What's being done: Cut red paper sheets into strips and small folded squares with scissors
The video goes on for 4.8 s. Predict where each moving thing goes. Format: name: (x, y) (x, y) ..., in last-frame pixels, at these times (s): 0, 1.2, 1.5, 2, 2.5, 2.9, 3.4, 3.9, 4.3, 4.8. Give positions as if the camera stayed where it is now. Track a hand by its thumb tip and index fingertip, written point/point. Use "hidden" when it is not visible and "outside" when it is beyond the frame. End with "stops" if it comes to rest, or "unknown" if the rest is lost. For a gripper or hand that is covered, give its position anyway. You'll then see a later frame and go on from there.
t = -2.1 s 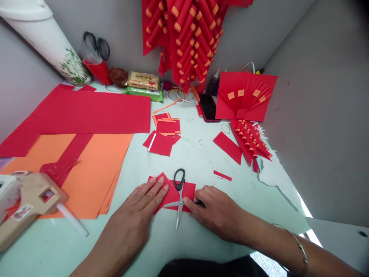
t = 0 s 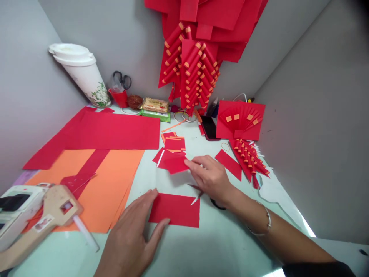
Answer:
red paper rectangle: (174, 209) (169, 213) (172, 198) (173, 208) (175, 212) stops
left hand: (164, 220)/(158, 195) (161, 217)/(152, 193) (151, 212)/(138, 188) (158, 226)/(167, 217) (166, 235)/(167, 214) (162, 240)/(171, 225) (159, 242)/(178, 226) (161, 242)/(177, 225) (160, 242)/(175, 224) (161, 242)/(175, 223)
right hand: (192, 168)/(183, 164) (180, 208)/(181, 200) (177, 195)/(177, 193) (195, 203)/(184, 192) (187, 213)/(189, 222) (184, 210)/(181, 208) (186, 214)/(180, 207) stops

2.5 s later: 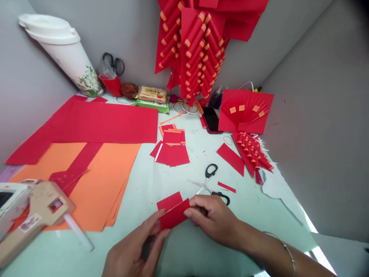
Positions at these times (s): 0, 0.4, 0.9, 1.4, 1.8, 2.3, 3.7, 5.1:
left hand: (164, 235)/(165, 213) (159, 239)/(169, 225) (157, 241)/(177, 224) (159, 240)/(175, 223) (158, 240)/(174, 221) (159, 240)/(174, 220) (170, 236)/(168, 209) (169, 240)/(173, 217)
right hand: (186, 211)/(188, 221) (183, 208)/(180, 206) (185, 211)/(179, 203) stops

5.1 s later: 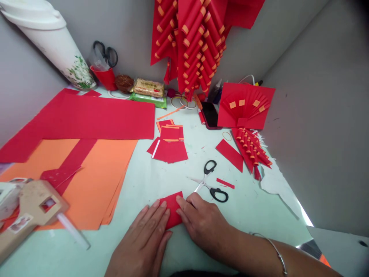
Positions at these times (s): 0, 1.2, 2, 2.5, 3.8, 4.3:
left hand: (166, 237)/(171, 215) (175, 261)/(171, 219) (175, 258)/(171, 218) (177, 263)/(177, 228) (165, 269)/(169, 237) (165, 239)/(176, 219)
right hand: (182, 211)/(176, 200) (175, 236)/(167, 221) (196, 244)/(183, 227) (188, 249)/(177, 229) (197, 242)/(184, 228) (200, 239)/(189, 227)

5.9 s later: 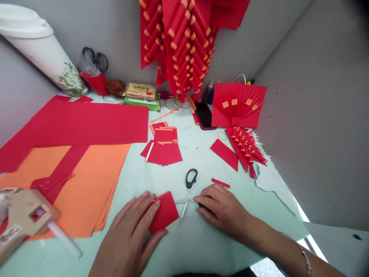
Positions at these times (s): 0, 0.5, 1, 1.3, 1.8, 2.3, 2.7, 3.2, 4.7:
black-handled scissors: (189, 199) (187, 204) (187, 203) (191, 203) (191, 207) (182, 214) (176, 217) (200, 191) (198, 197)
red paper rectangle: (163, 212) (166, 207) (167, 205) (168, 204) (167, 204) (167, 204) (164, 206) (163, 207) (163, 177)
left hand: (163, 229)/(160, 203) (166, 227)/(167, 203) (171, 236)/(169, 201) (172, 239)/(169, 201) (172, 240)/(169, 201) (175, 247)/(171, 201) (174, 249)/(169, 202) (163, 220)/(158, 196) (133, 186)/(141, 177)
right hand: (201, 207)/(195, 202) (199, 213)/(192, 204) (204, 209)/(192, 201) (211, 210)/(194, 203) (210, 214)/(192, 208) (204, 225)/(186, 214) (197, 237)/(180, 221) (215, 203)/(203, 192) (171, 173)/(174, 180)

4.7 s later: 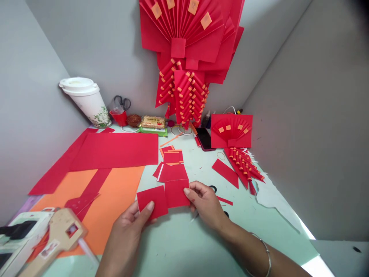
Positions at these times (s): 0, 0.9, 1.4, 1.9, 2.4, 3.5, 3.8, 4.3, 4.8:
black-handled scissors: (208, 205) (208, 205) (208, 205) (210, 214) (213, 214) (196, 203) (195, 204) (194, 207) (192, 206)
red paper rectangle: (177, 193) (174, 204) (154, 207) (151, 210) (151, 212) (155, 215) stops
small red paper square: (152, 202) (170, 195) stops
left hand: (154, 201)/(158, 194) (156, 199)/(152, 189) (151, 201)/(153, 199) (149, 203)/(150, 194) (155, 205)/(153, 193) (168, 208)/(166, 212) (170, 208)/(169, 218) stops
right hand: (184, 189)/(186, 196) (178, 201)/(183, 200) (200, 204)/(191, 196) (225, 220)/(206, 208) (230, 217)/(212, 210) (206, 217)/(189, 202) (206, 218)/(189, 205) (206, 221)/(189, 208) (205, 220)/(189, 208)

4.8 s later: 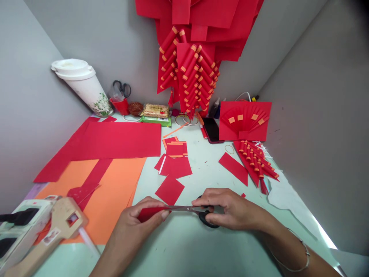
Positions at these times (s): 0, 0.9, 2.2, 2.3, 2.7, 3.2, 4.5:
red paper rectangle: (153, 214) (153, 213) (155, 215) (156, 216) (156, 216) (157, 217) (159, 219)
left hand: (170, 208)/(169, 214) (170, 209)/(169, 215) (171, 211)/(170, 217) (171, 212)/(170, 217) (171, 212)/(170, 219) (172, 212)/(171, 218) (172, 213)/(172, 224)

